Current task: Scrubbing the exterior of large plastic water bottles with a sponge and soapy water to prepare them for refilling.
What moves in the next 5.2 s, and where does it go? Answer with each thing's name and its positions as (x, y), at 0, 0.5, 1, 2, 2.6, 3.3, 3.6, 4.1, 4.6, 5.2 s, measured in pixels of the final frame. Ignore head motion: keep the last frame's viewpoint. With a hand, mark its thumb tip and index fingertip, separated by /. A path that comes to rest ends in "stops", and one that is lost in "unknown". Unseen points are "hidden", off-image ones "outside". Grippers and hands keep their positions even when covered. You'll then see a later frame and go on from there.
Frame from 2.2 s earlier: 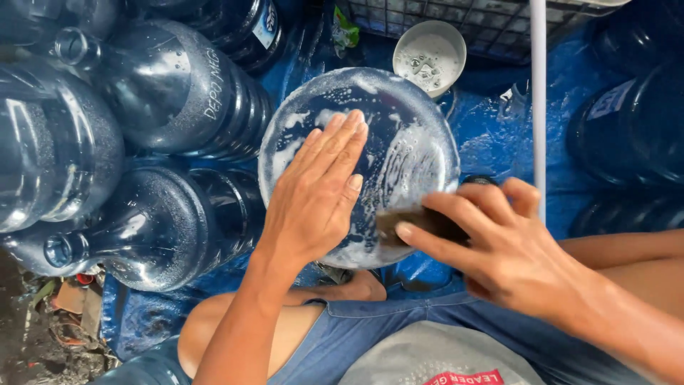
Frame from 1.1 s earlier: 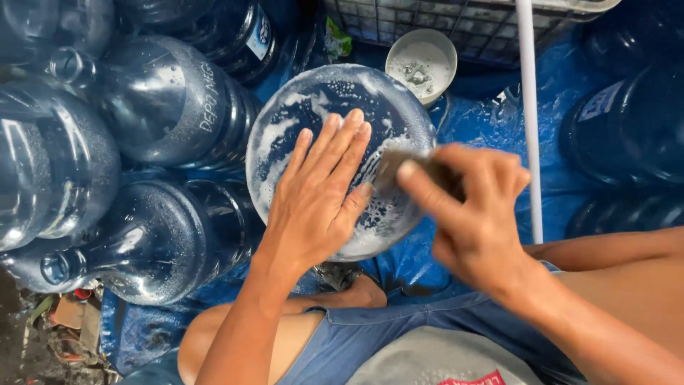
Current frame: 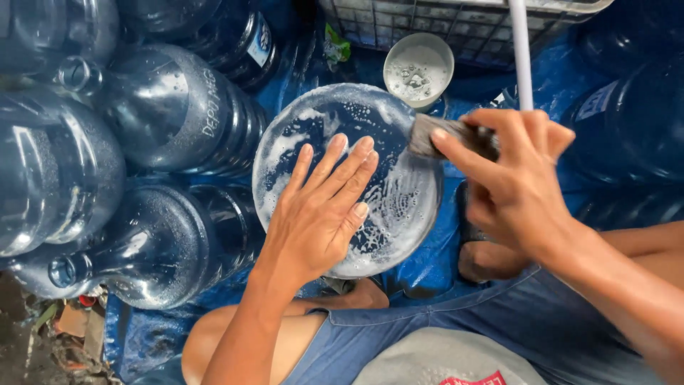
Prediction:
soapy blue water jug: (347, 181) (346, 180) (327, 169) (337, 174) (341, 178) (324, 168) (332, 167) (337, 175) (348, 181) (365, 189)
dark scrub brush: (454, 140) (438, 168) (406, 230) (441, 156) (407, 235) (402, 161) (437, 165) (432, 186) (416, 246) (465, 131)
left hand: (363, 204)/(378, 155) (359, 207)/(373, 157) (359, 202)/(375, 155) (355, 205)/(360, 158) (346, 212)/(363, 171) (336, 186)/(342, 140) (352, 190)/(362, 156) (356, 192)/(358, 144) (358, 206)/(369, 149) (373, 212)/(385, 155)
right hand: (468, 191)/(425, 154) (451, 193)/(424, 163) (399, 239)/(374, 217) (448, 215)/(412, 170) (440, 267)/(396, 230) (414, 197)/(408, 164) (438, 196)/(438, 171) (463, 225)/(414, 188) (460, 270)/(401, 234) (477, 214)/(438, 150)

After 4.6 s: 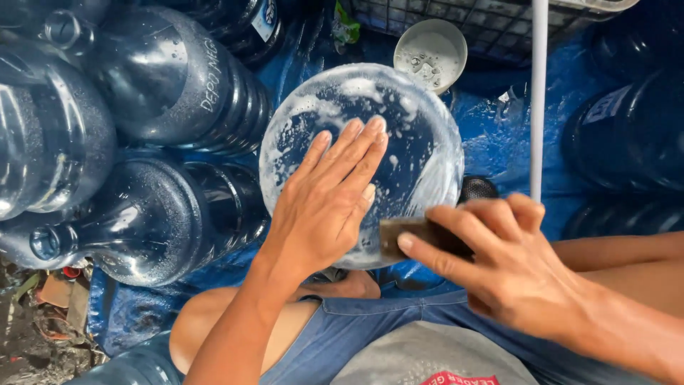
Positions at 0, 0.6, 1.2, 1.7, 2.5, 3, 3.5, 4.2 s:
soapy blue water jug: (361, 166) (378, 175) (347, 147) (343, 141) (350, 176) (362, 187) (358, 189) (338, 172)
dark scrub brush: (425, 237) (486, 123) (418, 223) (413, 210) (453, 214) (452, 150) (450, 143) (421, 232)
left hand: (369, 193)/(386, 134) (384, 200)/(402, 141) (381, 168)/(368, 111) (375, 148)/(358, 97) (385, 234)/(369, 141) (412, 281)/(387, 160) (403, 285)/(366, 147) (374, 192)/(345, 123)
right hand: (468, 265)/(412, 224) (490, 210)/(457, 140) (424, 241)/(429, 218) (413, 213)/(408, 215) (465, 255)/(433, 207) (476, 214)/(426, 168) (474, 194)/(429, 160) (422, 239)/(432, 227)

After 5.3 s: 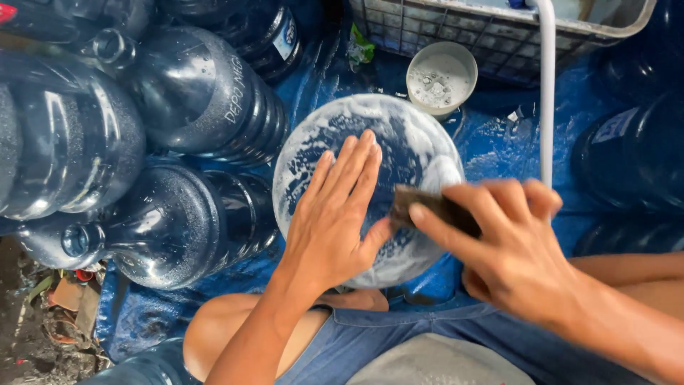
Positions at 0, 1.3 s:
soapy blue water jug: (369, 190) (356, 182)
dark scrub brush: (436, 211) (452, 174)
left hand: (394, 220)/(378, 150) (386, 203)/(365, 137)
right hand: (474, 248)/(428, 209) (463, 212)/(443, 181)

